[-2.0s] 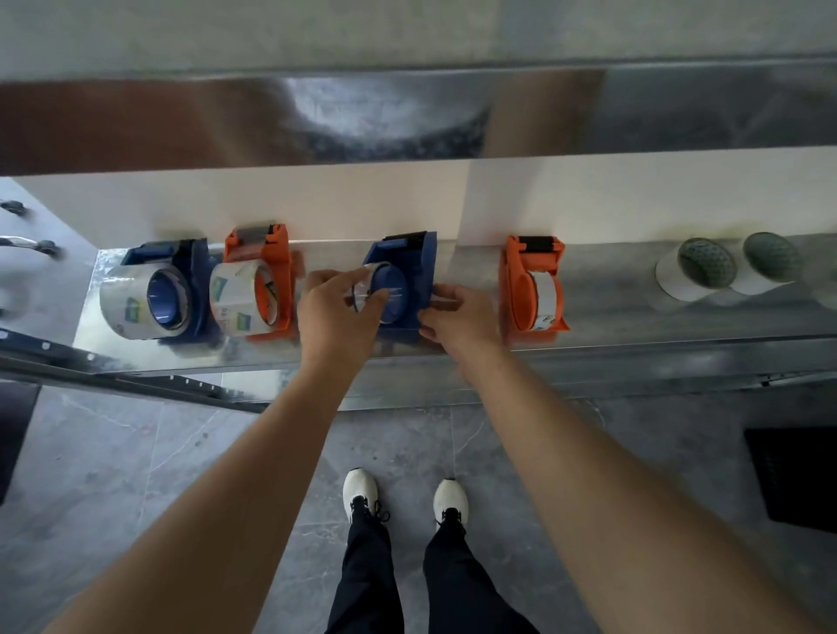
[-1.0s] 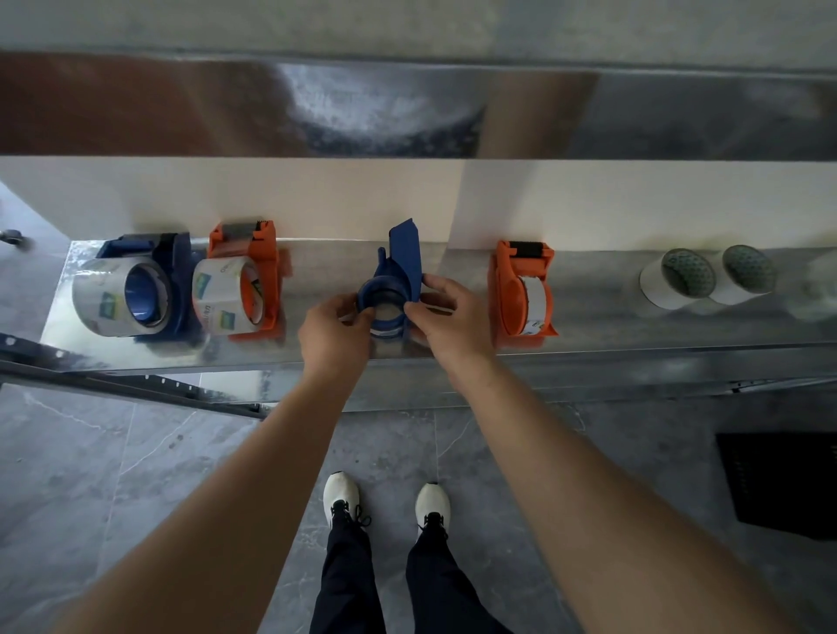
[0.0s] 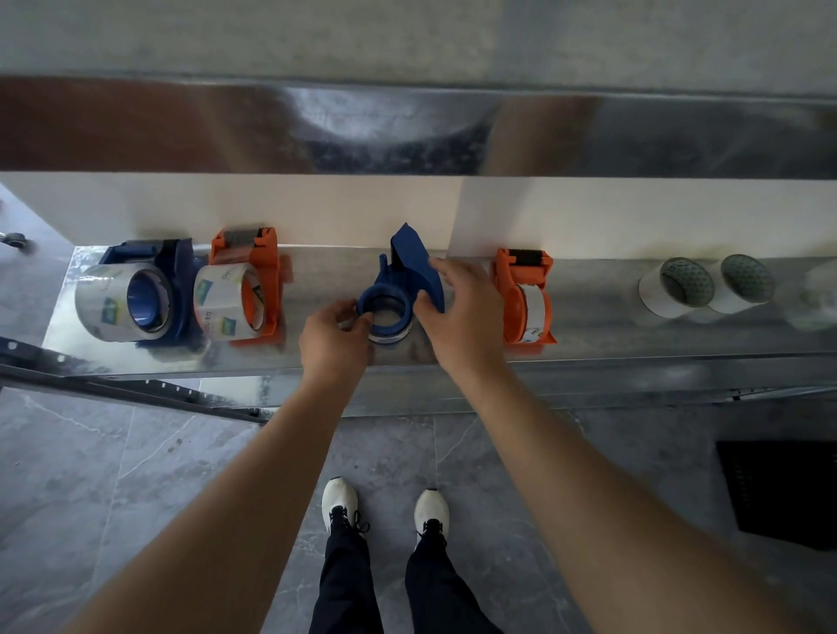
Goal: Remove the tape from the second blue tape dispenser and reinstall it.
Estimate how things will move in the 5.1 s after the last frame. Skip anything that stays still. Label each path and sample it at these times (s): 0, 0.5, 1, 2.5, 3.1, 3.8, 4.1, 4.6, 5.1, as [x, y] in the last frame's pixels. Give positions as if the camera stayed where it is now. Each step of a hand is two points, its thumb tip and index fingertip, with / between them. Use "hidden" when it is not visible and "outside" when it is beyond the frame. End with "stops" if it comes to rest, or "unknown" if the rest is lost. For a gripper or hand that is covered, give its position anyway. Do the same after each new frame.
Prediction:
blue tape dispenser: [405, 280] [404, 278] [392, 276] [398, 297] stops
thin, nearly empty tape roll: [386, 320] [378, 320] [375, 282] [569, 305] [804, 320] outside outside outside [816, 283]
left hand: [367, 312]/[358, 302] [351, 292]/[366, 317] [342, 280]/[363, 281] [547, 328]/[592, 334] outside outside outside outside outside
right hand: [423, 289]/[433, 257] [397, 326]/[405, 298] [405, 287]/[405, 274] [651, 358]/[671, 283] outside outside outside outside outside

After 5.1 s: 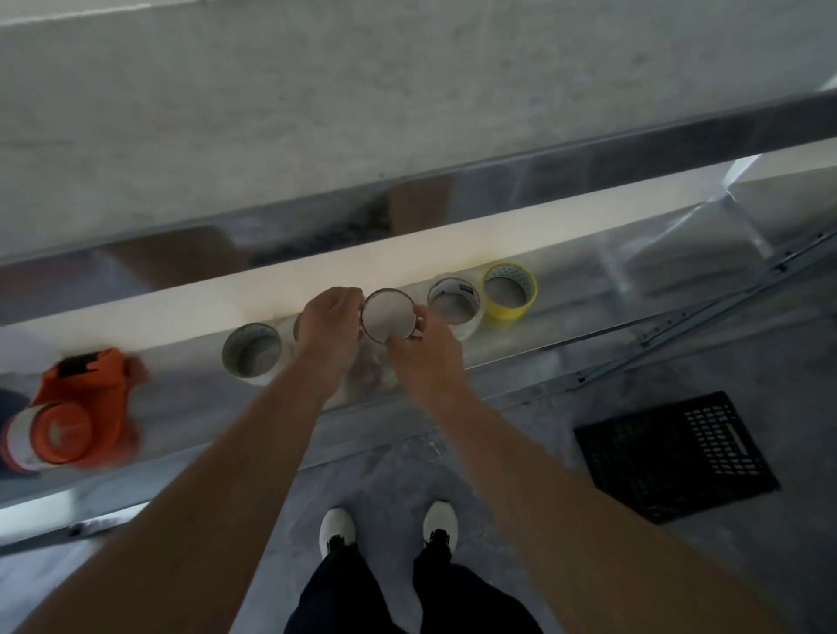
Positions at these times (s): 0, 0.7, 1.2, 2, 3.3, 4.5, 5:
thick clear tape roll: [454, 306] [454, 306] [454, 306] [449, 306] [435, 281] [165, 369] [13, 411]
left hand: [359, 293]/[372, 303] [378, 291]/[393, 302] [389, 274]/[400, 280] [429, 283]/[437, 292] [399, 276]/[409, 269] [5, 456]/[32, 384] outside
right hand: [391, 335]/[405, 314] [377, 339]/[394, 321] [423, 326]/[414, 324] [474, 316]/[486, 304] [456, 292]/[475, 272] [137, 404]/[165, 375] outside

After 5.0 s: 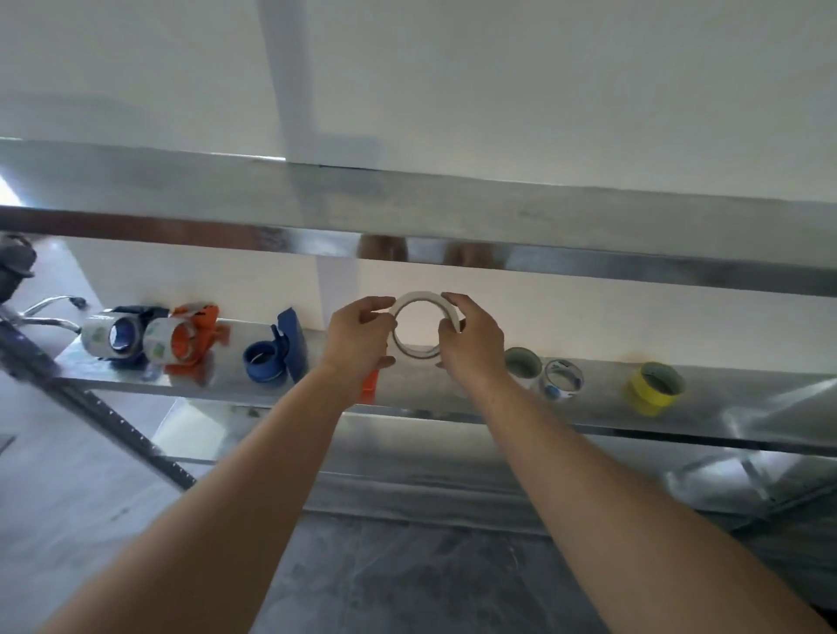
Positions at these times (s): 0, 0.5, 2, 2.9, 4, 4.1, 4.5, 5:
thick clear tape roll: [424, 324] [344, 336] [198, 323] [188, 308] [200, 352] [205, 354] [221, 357] [231, 357]
left hand: [388, 319]/[393, 302] [317, 349]/[307, 326] [183, 316]/[193, 292] [187, 294]/[182, 293] [206, 344]/[212, 333] [211, 347]/[216, 338] [223, 350]/[228, 340] [232, 350]/[236, 338]
right hand: [440, 316]/[440, 289] [368, 318]/[365, 301] [220, 289]/[224, 299] [194, 279]/[220, 295] [221, 332]/[224, 342] [229, 336]/[229, 345] [248, 341]/[246, 346] [264, 344]/[264, 348]

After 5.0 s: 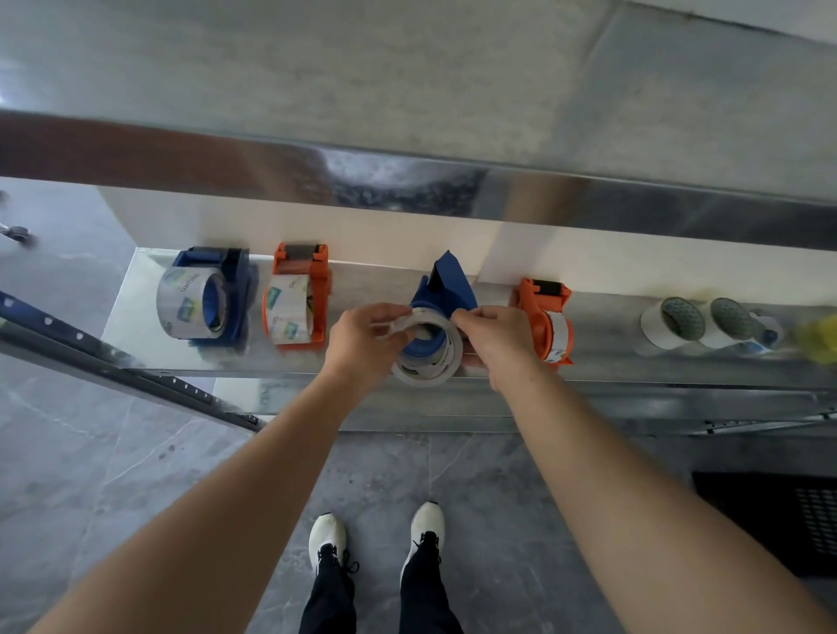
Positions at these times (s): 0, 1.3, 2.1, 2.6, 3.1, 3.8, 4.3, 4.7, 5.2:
blue tape dispenser: [439, 299] [439, 299] [439, 299] [439, 298] [434, 300] [423, 310] stops
thick clear tape roll: [425, 346] [430, 322] [427, 323] [427, 325] [424, 329] [414, 334] [420, 339] stops
left hand: [413, 330]/[410, 311] [411, 313]/[404, 297] [403, 315]/[403, 305] [405, 316]/[400, 307] [385, 298]/[389, 314] [419, 312]/[402, 306] [428, 328]/[406, 311] [424, 336]/[408, 312] [415, 351]/[404, 317]
right hand: [452, 318]/[455, 325] [458, 289]/[454, 284] [459, 305]/[456, 290] [456, 321]/[469, 288] [456, 329]/[466, 303] [443, 329]/[435, 320] [444, 301]/[445, 305] [433, 306]/[440, 313] [447, 302]/[442, 303]

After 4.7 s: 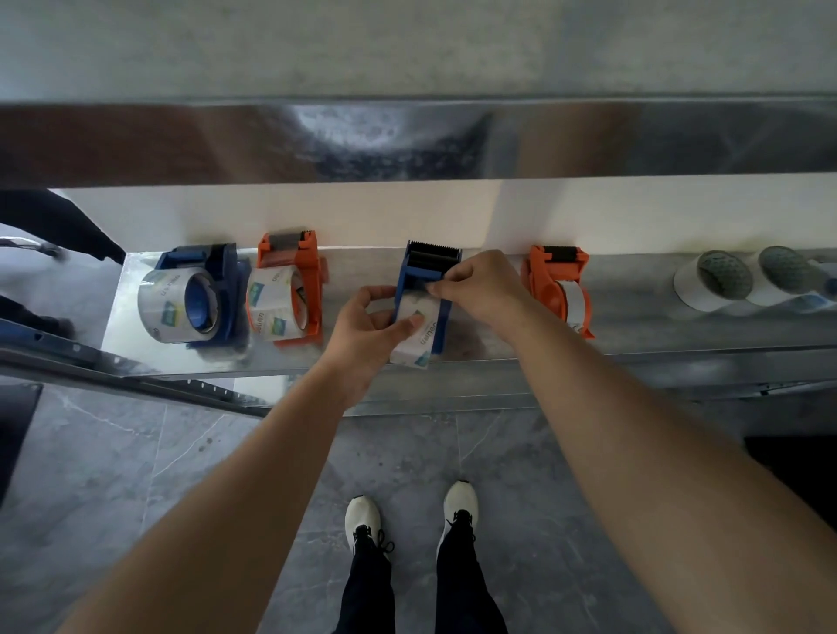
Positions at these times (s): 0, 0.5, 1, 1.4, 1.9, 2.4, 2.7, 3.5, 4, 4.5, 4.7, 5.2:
blue tape dispenser: [425, 290] [425, 293] [428, 294] [426, 298] [426, 297] [419, 297] [411, 295] [410, 299] [415, 308] [410, 309] [409, 315] [396, 286]
thick clear tape roll: [415, 328] [412, 329] [411, 334] [413, 334] [417, 334] [414, 335] [412, 334] [408, 341] [404, 351] [397, 351] [397, 356] [391, 325]
left hand: [419, 321]/[401, 296] [411, 338]/[399, 302] [406, 345]/[405, 306] [402, 371]/[402, 314] [422, 305]/[410, 298] [414, 343]/[399, 304] [416, 290]/[398, 327] [410, 325]/[411, 333] [401, 372]/[403, 342] [398, 372]/[400, 342] [395, 376]/[397, 348] [390, 324]/[389, 315]
right hand: [428, 287]/[437, 294] [443, 281]/[438, 283] [450, 291]/[446, 293] [454, 262]/[449, 264] [426, 258]/[438, 264] [421, 233]/[433, 239] [403, 231]/[416, 239] [420, 215]/[427, 230] [412, 227]/[422, 236] [406, 282]/[421, 288] [400, 283]/[405, 288] [439, 230]/[415, 253]

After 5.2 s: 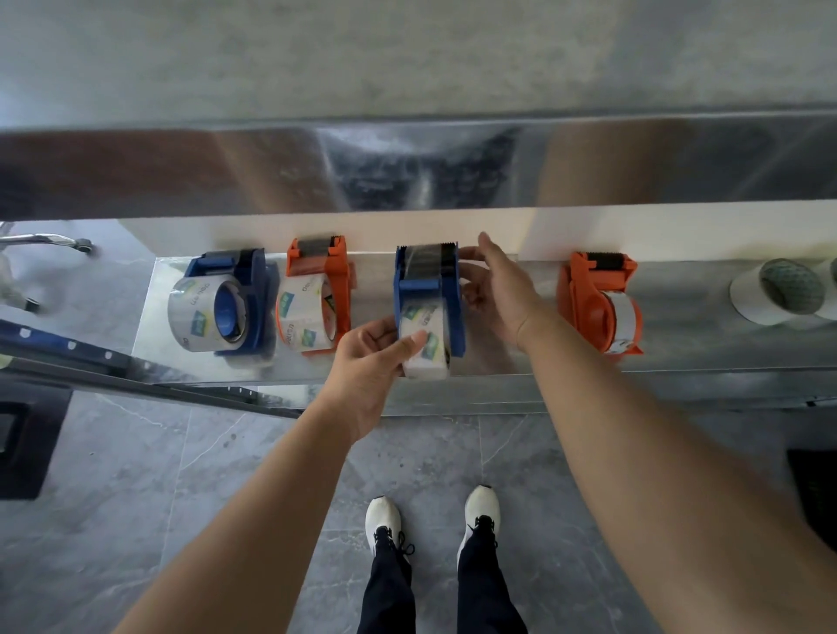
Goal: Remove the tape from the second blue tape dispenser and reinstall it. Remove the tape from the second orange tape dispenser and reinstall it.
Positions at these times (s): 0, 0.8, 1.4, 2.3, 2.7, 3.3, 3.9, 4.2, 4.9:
thick clear tape roll: [424, 337] [434, 313] stops
orange tape dispenser: [603, 303] [603, 303] [603, 303] [603, 303] [603, 303] [603, 303] [609, 306] [590, 307] [586, 300]
thin white-labelled tape roll: [620, 322] [620, 322] [620, 322] [620, 322] [620, 322] [620, 322] [625, 327] [602, 327] [604, 341]
left hand: [425, 338]/[422, 327] [436, 280]/[436, 299] [435, 254]/[413, 284] [499, 261]/[505, 266] [607, 329]/[587, 326] [667, 309]/[680, 319] [700, 324]/[647, 304] [652, 336]/[625, 313] [608, 339]/[615, 329]
right hand: [477, 237]/[450, 261] [481, 268]/[477, 265] [507, 257]/[491, 268] [602, 268]/[567, 281] [700, 333]/[677, 357] [762, 296]/[735, 311] [683, 317]/[682, 327] [646, 328]/[647, 335] [638, 333]/[649, 318]

